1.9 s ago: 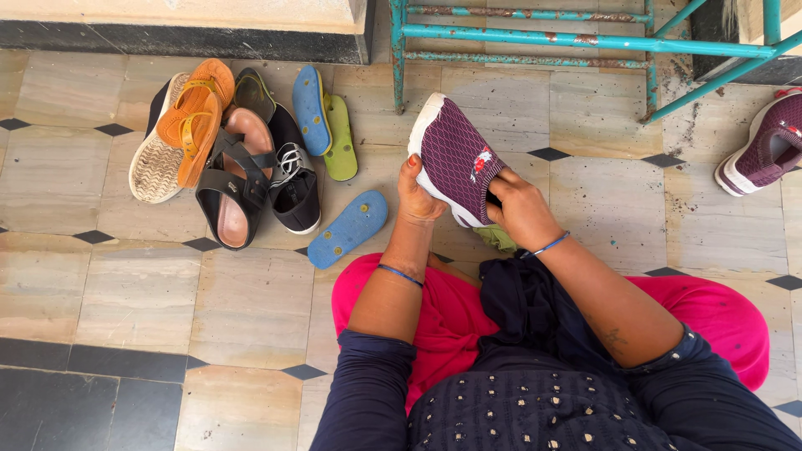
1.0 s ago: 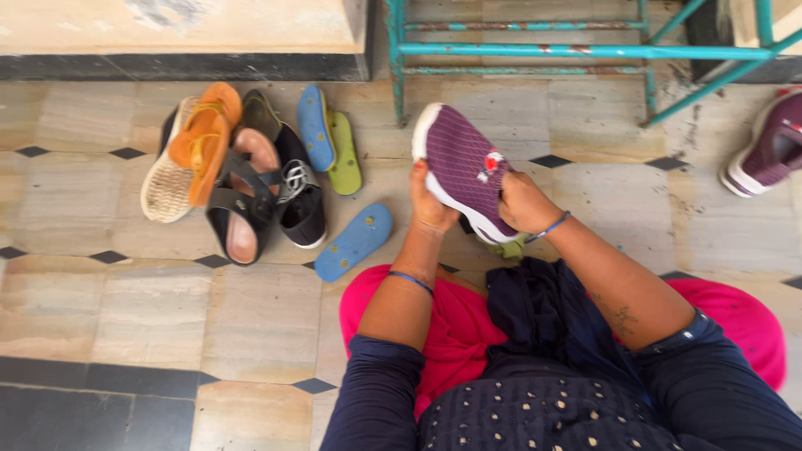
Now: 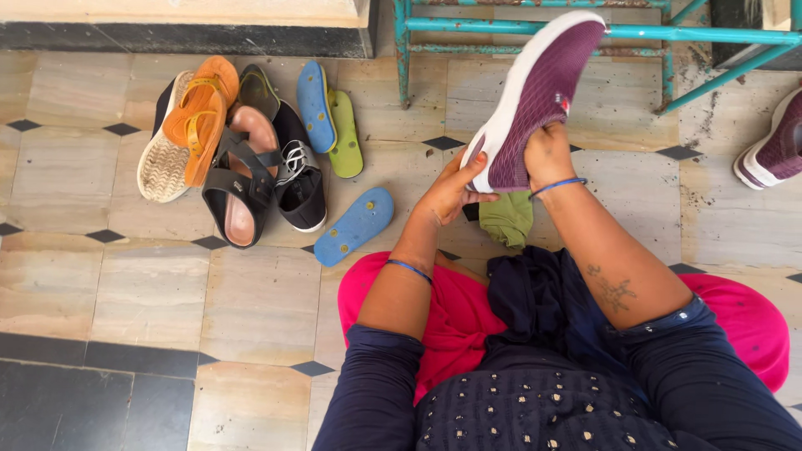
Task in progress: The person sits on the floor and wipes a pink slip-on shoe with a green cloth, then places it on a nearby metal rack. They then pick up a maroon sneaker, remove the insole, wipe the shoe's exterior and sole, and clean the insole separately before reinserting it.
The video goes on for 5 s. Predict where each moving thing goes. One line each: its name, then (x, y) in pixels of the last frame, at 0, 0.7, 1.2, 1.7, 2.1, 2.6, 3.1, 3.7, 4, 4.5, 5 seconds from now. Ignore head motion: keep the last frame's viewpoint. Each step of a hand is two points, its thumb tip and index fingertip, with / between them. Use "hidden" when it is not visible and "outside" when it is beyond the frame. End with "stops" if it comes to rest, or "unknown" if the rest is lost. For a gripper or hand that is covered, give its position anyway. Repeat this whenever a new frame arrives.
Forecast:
maroon knit sneaker with white sole: (533, 103) (534, 144) (528, 144) (517, 96) (523, 94) (537, 93) (542, 88) (553, 92) (554, 103) (546, 117) (535, 128)
insole with black underside: hidden hidden hidden (476, 143) (470, 152) (469, 158) (468, 158) (479, 156) (482, 159) (495, 177) (526, 204)
left hand: (482, 155)/(482, 140) (468, 146)/(483, 162) (463, 144)/(476, 163) (426, 137)/(464, 145) (417, 139)/(468, 139) (422, 136)/(474, 143) (425, 136)/(467, 140) (436, 136)/(476, 154) (440, 137)/(476, 156) (448, 141)/(473, 148) (450, 144)/(471, 150)
right hand: (524, 128)/(512, 117) (512, 193)/(514, 191) (507, 193)/(514, 187) (513, 162)/(504, 148) (536, 158)/(538, 152) (496, 176)/(496, 169) (482, 157)/(477, 140) (489, 172)/(493, 139) (488, 181)/(494, 140) (499, 190)/(504, 165) (533, 195)/(516, 196)

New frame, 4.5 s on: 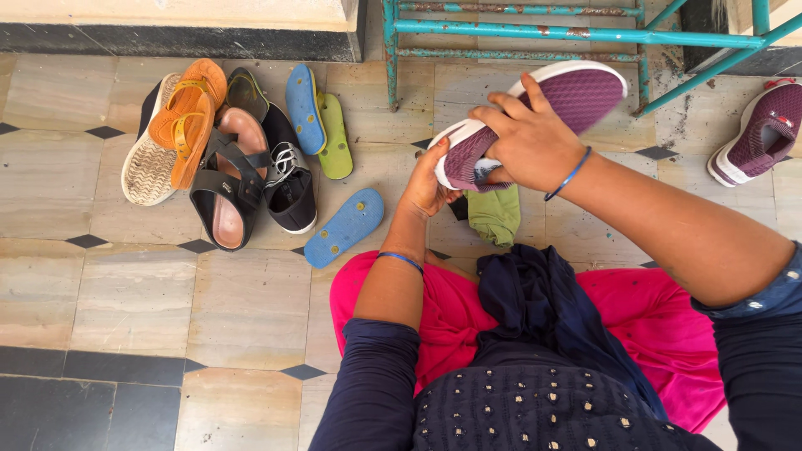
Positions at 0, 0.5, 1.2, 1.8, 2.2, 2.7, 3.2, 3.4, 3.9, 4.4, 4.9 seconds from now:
maroon knit sneaker with white sole: (539, 113) (527, 125) (469, 115) (452, 116) (469, 143) (455, 175) (472, 174) (470, 174) (462, 173) (460, 169) (458, 165)
insole with black underside: (489, 173) (522, 199) (534, 207) (617, 181) stops
green cloth with black edge: (493, 214) (493, 214) (493, 214) (495, 196) (493, 200) (501, 152) (522, 188) (522, 187) (522, 186) (520, 187) (514, 168)
left hand: (442, 137)/(467, 144) (443, 140)/(465, 146) (414, 132)/(438, 142) (438, 136)/(432, 143) (469, 151)/(406, 118) (462, 141)/(433, 140) (467, 145)/(434, 139) (458, 140)/(428, 143) (438, 135)/(407, 153) (447, 146)/(398, 137) (460, 170)/(408, 133)
right hand: (493, 185)/(498, 160) (527, 189)/(510, 190) (535, 225)/(516, 219) (479, 241)/(479, 197) (499, 225)/(498, 211) (506, 187)/(517, 156) (518, 211)/(525, 172) (514, 212)/(526, 175) (513, 212)/(525, 170) (514, 213)/(528, 170) (510, 201)/(499, 169)

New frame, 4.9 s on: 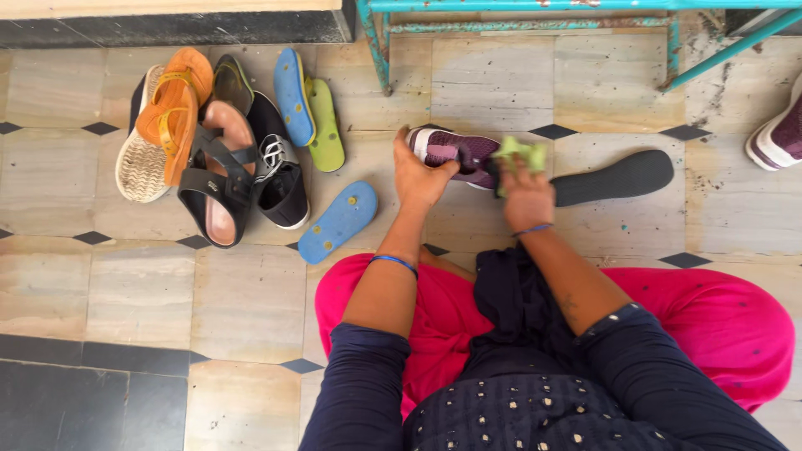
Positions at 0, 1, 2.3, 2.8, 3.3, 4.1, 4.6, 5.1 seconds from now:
maroon knit sneaker with white sole: (459, 157) (483, 163) (489, 168) (478, 167) (492, 168) (492, 168) (493, 165) (504, 193)
green cloth with black edge: (516, 160) (539, 177) (540, 180) (538, 203) (618, 168) (595, 154) (584, 150) (568, 157)
left hand: (457, 166)/(402, 127) (463, 158)/(429, 146) (449, 146)/(393, 104) (457, 155)/(454, 146) (444, 124)/(451, 112) (465, 128)/(457, 155) (483, 133)/(486, 144) (514, 152)/(523, 151)
right hand: (514, 193)/(502, 161) (527, 199)/(547, 162) (534, 206)/(546, 163) (537, 215)/(545, 169) (617, 170)/(656, 128) (586, 158)/(621, 119) (570, 155)/(605, 117) (565, 192)/(570, 143)

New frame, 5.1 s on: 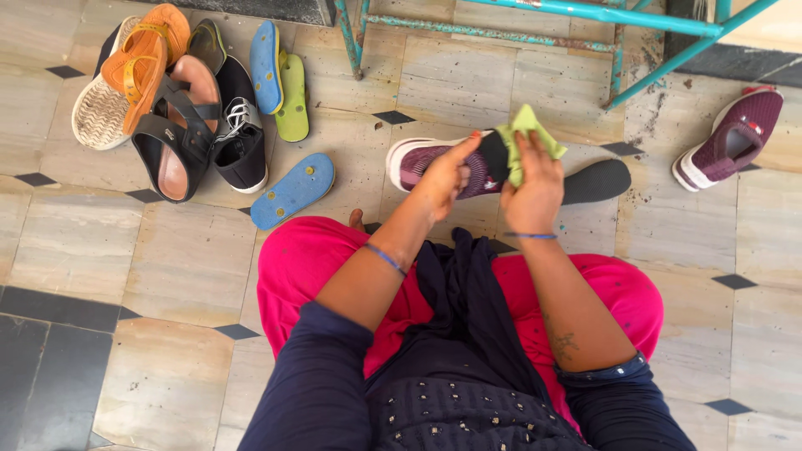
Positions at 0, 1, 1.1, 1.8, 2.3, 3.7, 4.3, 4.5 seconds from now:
maroon knit sneaker with white sole: (449, 167) (462, 126) (466, 128) (474, 160) (486, 161) (454, 150) (455, 139) (445, 131)
green cloth with black edge: (518, 145) (573, 130) (573, 132) (503, 168) (508, 158) (504, 154) (482, 140) (463, 154)
left hand: (470, 137)/(480, 139) (422, 118)/(442, 127) (425, 122)/(445, 125) (465, 156)/(466, 156) (481, 174)/(463, 127) (466, 125)/(439, 109) (462, 128)/(436, 110) (453, 120)/(424, 113)
right hand: (513, 180)/(520, 130) (572, 154)/(592, 110) (572, 156)/(593, 111) (505, 176)/(511, 141) (516, 182)/(513, 143) (510, 161)/(517, 130) (488, 177)/(501, 130) (468, 188)/(465, 142)

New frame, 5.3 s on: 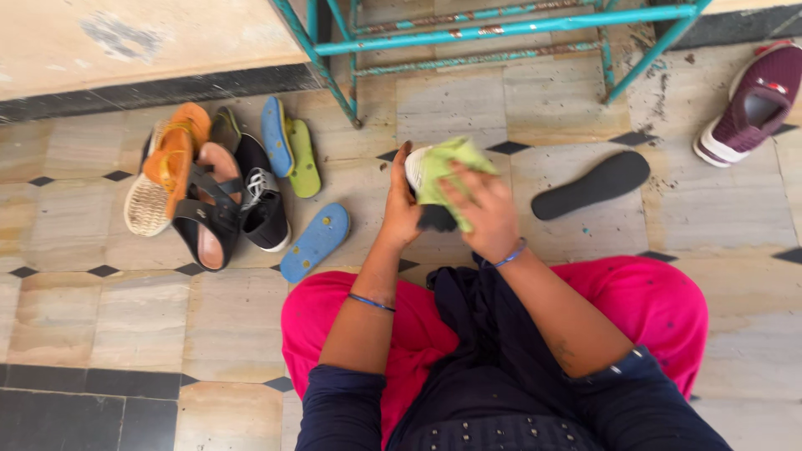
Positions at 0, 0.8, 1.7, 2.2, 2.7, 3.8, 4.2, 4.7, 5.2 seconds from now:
maroon knit sneaker with white sole: (424, 173) (442, 195) (437, 187) (431, 180) (425, 177) (448, 194) (453, 199) (482, 169) (458, 181)
green cloth with black edge: (451, 182) (482, 181) (471, 191) (453, 199) (457, 201) (497, 233) (500, 260) stops
left hand: (430, 200)/(410, 143) (413, 192)/(418, 151) (426, 187)/(405, 146) (426, 183)/(400, 142) (431, 156)/(383, 162) (424, 179)/(384, 181) (424, 180)/(383, 183) (404, 167)/(412, 168) (412, 175)/(414, 161)
right hand: (475, 209)/(462, 178) (504, 206)/(493, 169) (493, 214)/(473, 179) (480, 225)/(455, 204) (489, 224)/(461, 199) (503, 236)/(515, 195) (499, 241)/(496, 225) (474, 211)/(478, 196) (446, 218)/(453, 213)

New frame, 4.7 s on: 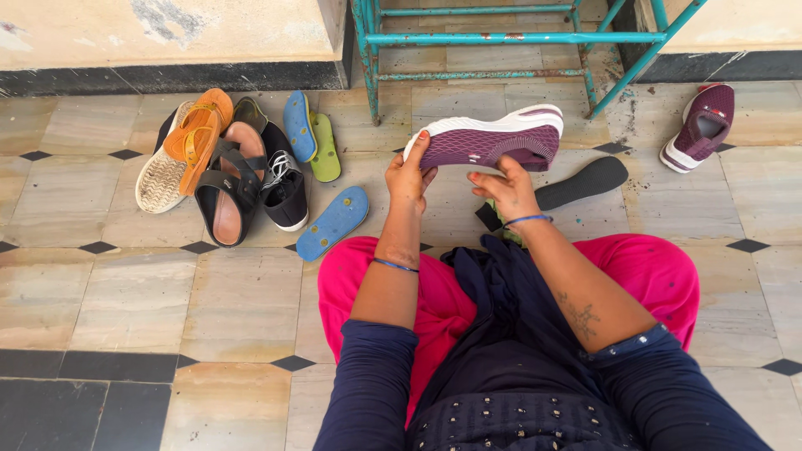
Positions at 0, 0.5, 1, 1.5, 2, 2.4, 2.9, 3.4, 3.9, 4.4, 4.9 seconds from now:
maroon knit sneaker with white sole: (486, 142) (469, 148) (439, 137) (470, 140) (476, 127) (468, 155) (470, 137) (453, 140) (458, 140) (464, 145) (473, 152)
left hand: (423, 136)/(423, 145) (436, 135)/(429, 135) (465, 145)/(407, 114) (493, 172)/(504, 145) (422, 143)/(380, 109) (424, 142)/(385, 130) (410, 127)/(415, 124) (419, 131)/(432, 134) (396, 121)/(435, 119) (427, 131)/(435, 126) (440, 137)/(445, 131)
right hand: (480, 175)/(482, 166) (456, 180)/(461, 177) (508, 156)/(509, 142) (494, 181)/(490, 152) (479, 198)/(503, 138) (477, 214)/(495, 157) (498, 184)/(475, 169) (480, 202)/(484, 140) (467, 211)/(488, 139) (469, 212)/(493, 142) (476, 207)/(498, 144)

